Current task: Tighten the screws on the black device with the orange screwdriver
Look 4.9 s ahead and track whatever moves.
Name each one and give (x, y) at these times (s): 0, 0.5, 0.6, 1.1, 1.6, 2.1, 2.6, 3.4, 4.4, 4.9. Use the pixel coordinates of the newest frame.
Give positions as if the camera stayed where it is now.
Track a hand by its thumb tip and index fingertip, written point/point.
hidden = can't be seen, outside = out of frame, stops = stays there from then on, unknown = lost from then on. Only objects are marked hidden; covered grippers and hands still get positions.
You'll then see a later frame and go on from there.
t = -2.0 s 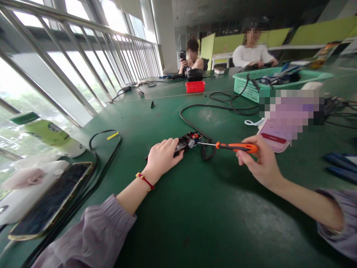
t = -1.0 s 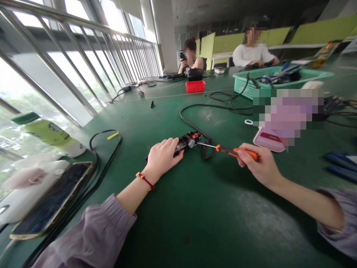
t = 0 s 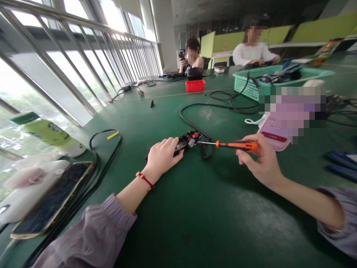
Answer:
right hand: (236, 151)/(242, 148) (236, 152)/(242, 152) (235, 152)/(243, 161) (235, 151)/(243, 160) (235, 150)/(240, 152) (236, 151)/(240, 149) (236, 151)/(240, 148) (236, 150)/(240, 147) (235, 150)/(242, 158) (234, 151)/(241, 162)

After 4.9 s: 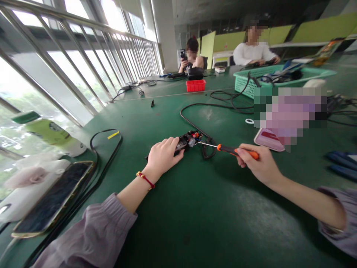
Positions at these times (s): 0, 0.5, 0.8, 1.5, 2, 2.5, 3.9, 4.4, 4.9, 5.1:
right hand: (235, 151)/(242, 162) (235, 152)/(242, 159) (234, 153)/(242, 162) (236, 152)/(240, 151) (234, 152)/(241, 160) (235, 151)/(241, 159) (235, 154)/(239, 150) (234, 153)/(239, 155) (233, 157)/(239, 160) (232, 157)/(230, 160)

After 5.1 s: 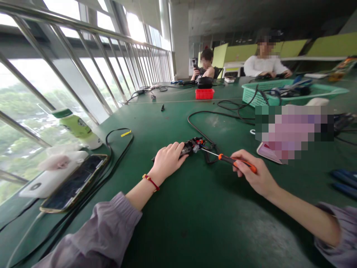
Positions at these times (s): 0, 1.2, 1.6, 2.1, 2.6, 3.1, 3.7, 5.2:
orange and black screwdriver: (233, 161) (220, 173) (227, 161) (232, 156) (230, 157) (231, 158) (233, 157) (233, 166)
black corded device: (184, 150) (118, 143) (150, 139) (191, 140) (189, 141) (189, 141) (189, 141) (185, 143)
left hand: (186, 155)/(183, 146) (120, 148)/(115, 140) (149, 143)/(148, 135) (192, 144)/(191, 136) (134, 149)/(144, 144) (140, 153)/(144, 155) (199, 157)/(201, 158) (195, 144)/(192, 149)
right hand: (233, 163)/(231, 165) (224, 181)/(213, 175) (228, 170)/(218, 162) (228, 165)/(224, 157) (228, 166)/(223, 159) (227, 167)/(223, 159) (229, 161)/(225, 158) (228, 172)/(224, 169)

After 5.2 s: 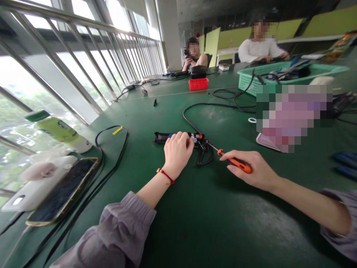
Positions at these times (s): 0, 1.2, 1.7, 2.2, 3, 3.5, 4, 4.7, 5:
orange and black screwdriver: (232, 159) (230, 159) (229, 158) (229, 159) (233, 156) (229, 157) (228, 156) (230, 151) (231, 153)
left hand: (190, 139)/(188, 145) (195, 151)/(195, 152) (196, 144)/(196, 144) (196, 142)/(196, 142) (189, 145)/(179, 138) (187, 145)/(180, 137) stops
right hand: (227, 166)/(222, 163) (225, 169)/(220, 162) (224, 169)/(219, 162) (224, 169)/(219, 162) (234, 161)/(227, 155) (230, 163)/(222, 157) (229, 163)/(221, 155) (231, 159)/(235, 158) (233, 155)/(239, 164)

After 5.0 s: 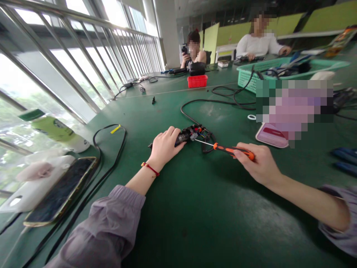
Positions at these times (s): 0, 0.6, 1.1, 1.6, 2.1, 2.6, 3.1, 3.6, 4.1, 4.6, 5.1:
right hand: (232, 152)/(238, 162) (236, 151)/(243, 163) (232, 156)/(244, 164) (229, 159)/(241, 165) (232, 156)/(236, 156) (230, 158)/(237, 161) (229, 159)/(239, 164) (230, 157)/(237, 160) (231, 157)/(235, 156) (231, 158)/(233, 154) (230, 156)/(232, 153)

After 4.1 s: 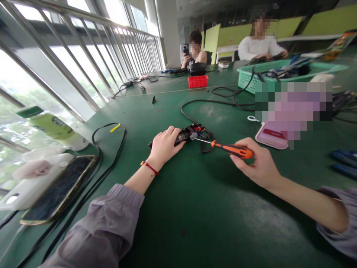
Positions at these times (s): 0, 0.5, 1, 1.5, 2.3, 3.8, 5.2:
orange and black screwdriver: (228, 148) (228, 148) (225, 148) (220, 160) (224, 156) (230, 165) (230, 161)
left hand: (183, 141)/(180, 134) (184, 142)/(180, 134) (184, 142)/(181, 135) (184, 146)/(180, 137) (183, 147)/(181, 137) (185, 150)/(184, 138) (185, 149)/(184, 138)
right hand: (231, 157)/(235, 156) (231, 158)/(233, 154) (230, 156)/(233, 153) (221, 168)/(226, 167) (226, 165)/(230, 163) (227, 168)/(243, 177) (231, 168)/(240, 167)

